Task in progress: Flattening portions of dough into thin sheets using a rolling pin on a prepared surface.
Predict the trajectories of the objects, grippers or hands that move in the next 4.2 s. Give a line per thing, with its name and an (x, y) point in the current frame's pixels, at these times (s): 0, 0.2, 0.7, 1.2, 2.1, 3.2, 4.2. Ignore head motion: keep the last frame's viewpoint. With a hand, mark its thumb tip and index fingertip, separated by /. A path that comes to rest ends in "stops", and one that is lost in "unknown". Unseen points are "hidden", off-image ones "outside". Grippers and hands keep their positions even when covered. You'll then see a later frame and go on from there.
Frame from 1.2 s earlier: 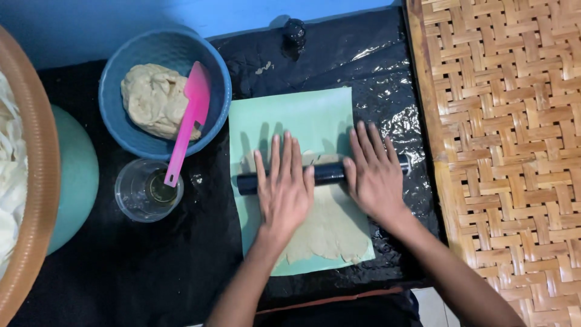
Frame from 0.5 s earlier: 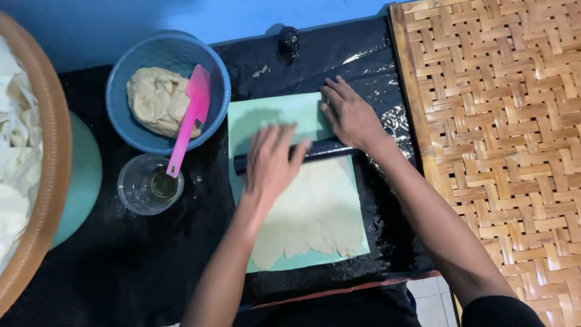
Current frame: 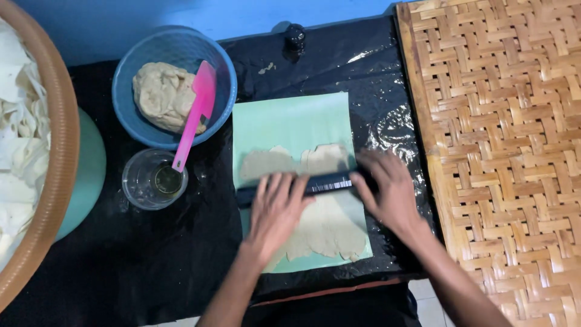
black rolling pin: (318, 185) (324, 199) (319, 169) (320, 168) (319, 169) (317, 147) (317, 177)
left hand: (313, 200)/(304, 176) (315, 217)/(305, 191) (309, 154)/(291, 121) (314, 149)/(292, 120) (316, 175)/(294, 145) (311, 123)/(284, 89) (310, 193)/(301, 168)
right hand: (355, 175)/(359, 157) (354, 201)/(359, 181) (350, 148)/(355, 119) (347, 142)/(356, 111) (351, 169)/(357, 142) (339, 127)/(345, 102) (344, 180)/(351, 156)

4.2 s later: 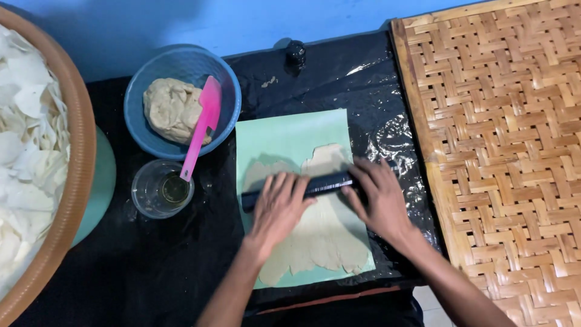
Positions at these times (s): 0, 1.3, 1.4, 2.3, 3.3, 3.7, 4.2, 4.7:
black rolling pin: (320, 186) (317, 159) (316, 150) (306, 112) (313, 204) (316, 226) (315, 197) (321, 232)
left hand: (314, 202)/(304, 177) (309, 166)/(296, 139) (308, 147)/(293, 120) (305, 134)/(294, 107) (304, 189)/(285, 159) (318, 238)/(296, 210) (313, 178)/(284, 149) (327, 258)/(307, 226)
right hand: (347, 189)/(353, 165) (344, 162)/(346, 134) (340, 143)/(342, 114) (371, 85)/(384, 64) (339, 184)/(337, 153) (351, 229)/(354, 198) (338, 176)/(341, 144) (354, 246)/(359, 213)

